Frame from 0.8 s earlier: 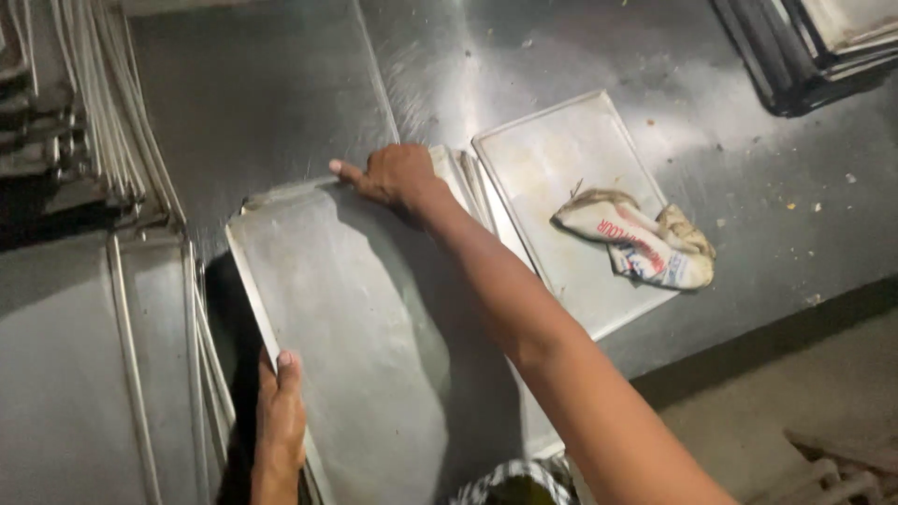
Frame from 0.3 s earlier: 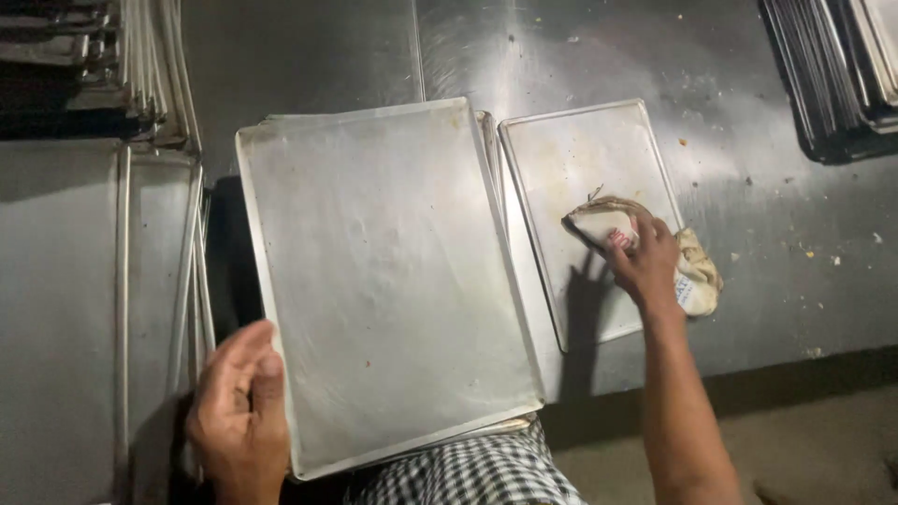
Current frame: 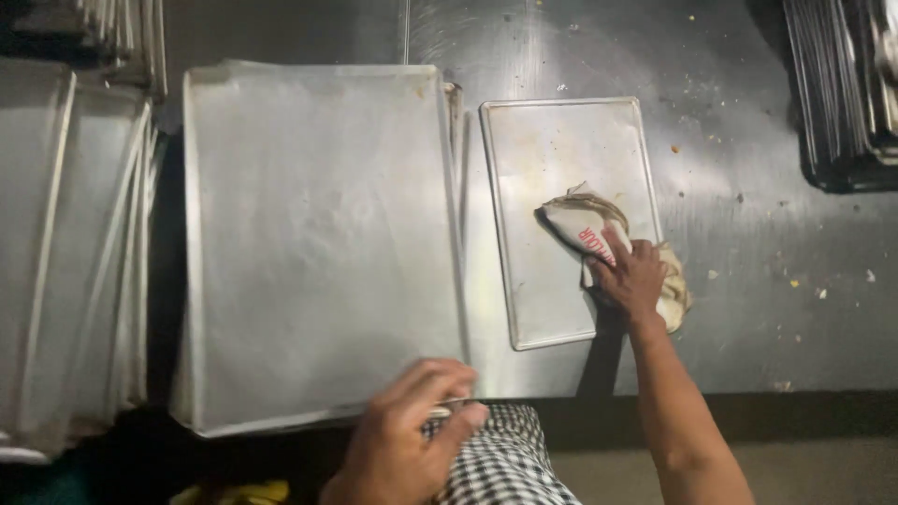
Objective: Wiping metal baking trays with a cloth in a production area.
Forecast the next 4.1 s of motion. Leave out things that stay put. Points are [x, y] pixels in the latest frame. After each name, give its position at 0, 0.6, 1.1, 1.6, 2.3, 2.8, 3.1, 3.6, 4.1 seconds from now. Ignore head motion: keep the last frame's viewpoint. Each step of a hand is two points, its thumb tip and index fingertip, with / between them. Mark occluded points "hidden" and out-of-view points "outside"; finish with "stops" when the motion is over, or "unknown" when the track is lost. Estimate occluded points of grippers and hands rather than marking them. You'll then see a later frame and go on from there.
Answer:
small metal baking tray: [572, 220] [577, 246] [571, 238] [560, 247] [571, 250] [570, 248] [557, 242] [526, 280] [554, 281]
printed flour-sack cloth: [617, 255] [640, 318] [537, 316] [532, 290] [582, 291] [665, 154] [528, 313] [755, 336] [808, 353]
left hand: [474, 403]/[463, 377] [495, 363]/[484, 367] [493, 380]/[494, 384] [485, 380]/[488, 388] [487, 384]/[485, 392] [486, 388]/[482, 394] [470, 376]/[466, 380] [438, 372]/[431, 383] [578, 447]/[572, 446]
right hand: [591, 264]/[608, 230] [623, 339]/[620, 298] [513, 334]/[501, 309] [502, 292]/[495, 251] [556, 292]/[554, 253] [607, 148]/[631, 118] [495, 312]/[504, 276] [743, 332]/[766, 315] [776, 359]/[795, 346]

